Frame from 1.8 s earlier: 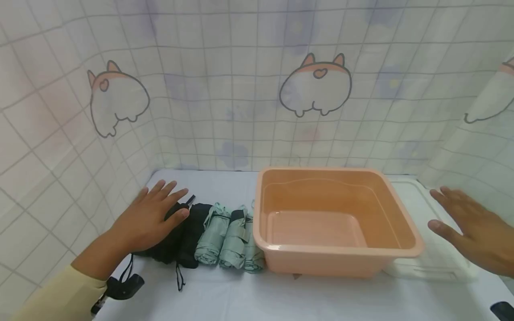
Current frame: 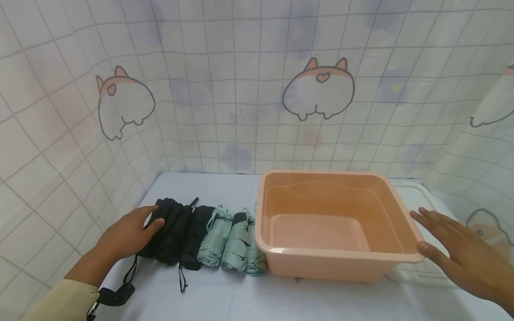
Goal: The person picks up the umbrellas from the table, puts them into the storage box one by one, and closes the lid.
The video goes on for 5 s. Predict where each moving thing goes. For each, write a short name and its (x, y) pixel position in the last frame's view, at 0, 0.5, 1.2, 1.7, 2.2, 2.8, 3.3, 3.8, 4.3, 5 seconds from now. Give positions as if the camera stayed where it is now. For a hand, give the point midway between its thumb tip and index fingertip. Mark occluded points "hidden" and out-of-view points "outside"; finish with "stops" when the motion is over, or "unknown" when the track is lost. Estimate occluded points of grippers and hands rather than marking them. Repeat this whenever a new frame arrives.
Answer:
black folded umbrella with wrist strap: (156, 229) (156, 229) (156, 229) (156, 228) (155, 229) (155, 229) (153, 231) (147, 228) (147, 217) (160, 210)
left hand: (165, 213) (159, 213) (155, 214) (158, 215) (158, 217) (158, 218) (157, 221) (152, 218) (148, 208) (162, 201)

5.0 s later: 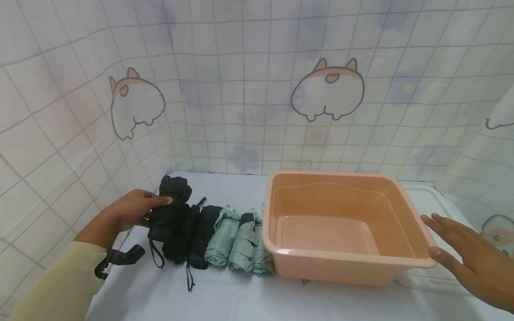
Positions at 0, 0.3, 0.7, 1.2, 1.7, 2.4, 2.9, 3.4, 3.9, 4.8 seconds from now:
black folded umbrella with wrist strap: (169, 209) (177, 208) (190, 208) (202, 206) (213, 205) (223, 204) (230, 204) (238, 202) (246, 201) (261, 203)
left hand: (171, 200) (180, 199) (192, 197) (202, 194) (212, 193) (220, 189) (228, 189) (236, 188) (245, 189) (259, 190)

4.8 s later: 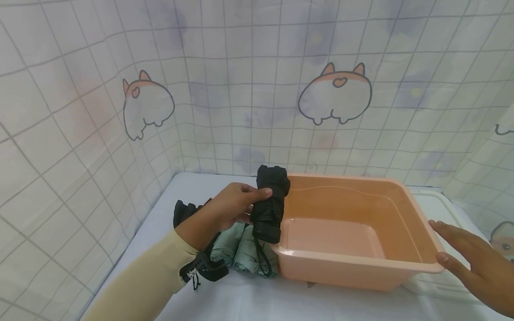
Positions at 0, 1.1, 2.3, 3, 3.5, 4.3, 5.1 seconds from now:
black folded umbrella with wrist strap: (270, 204) (310, 231) stops
bulky black folded umbrella: (186, 216) (186, 216) (186, 216) (186, 216) (186, 216) (186, 216) (187, 232)
left hand: (266, 192) (270, 194) (229, 203) (204, 206) (188, 206) (179, 213) (189, 216)

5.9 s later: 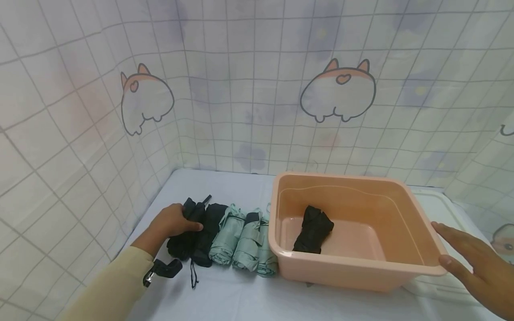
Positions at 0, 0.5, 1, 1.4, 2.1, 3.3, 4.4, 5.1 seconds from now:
bulky black folded umbrella: (186, 231) (183, 231) (181, 230) (183, 225) (196, 215) (220, 208) (235, 201) (244, 200)
left hand: (193, 219) (191, 219) (183, 217) (182, 213) (191, 201) (213, 191) (225, 184) (236, 183)

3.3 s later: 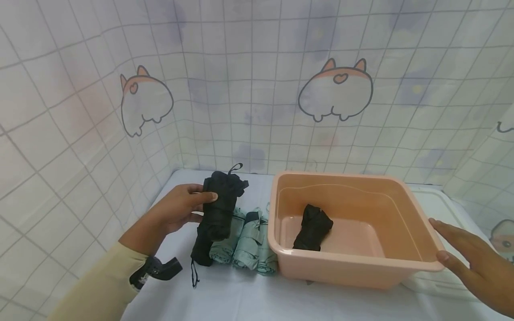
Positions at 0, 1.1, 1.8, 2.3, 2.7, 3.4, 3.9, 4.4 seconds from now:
bulky black folded umbrella: (220, 206) (235, 199) (245, 198) (254, 197) (260, 198) (272, 199) (278, 200) (324, 222)
left hand: (212, 191) (225, 184) (235, 183) (244, 182) (250, 182) (262, 183) (268, 183) (271, 184)

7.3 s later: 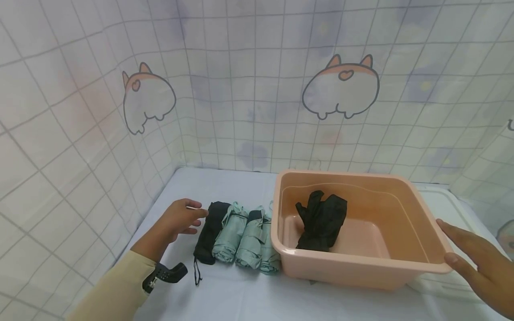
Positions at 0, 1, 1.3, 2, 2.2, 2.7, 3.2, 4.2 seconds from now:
black umbrella in drawstring sleeve: (210, 233) (211, 233) (211, 233) (210, 233) (210, 233) (210, 233) (209, 231) (208, 219)
left hand: (206, 208) (210, 220) (210, 221) (212, 222) (212, 222) (212, 222) (209, 219) (205, 206)

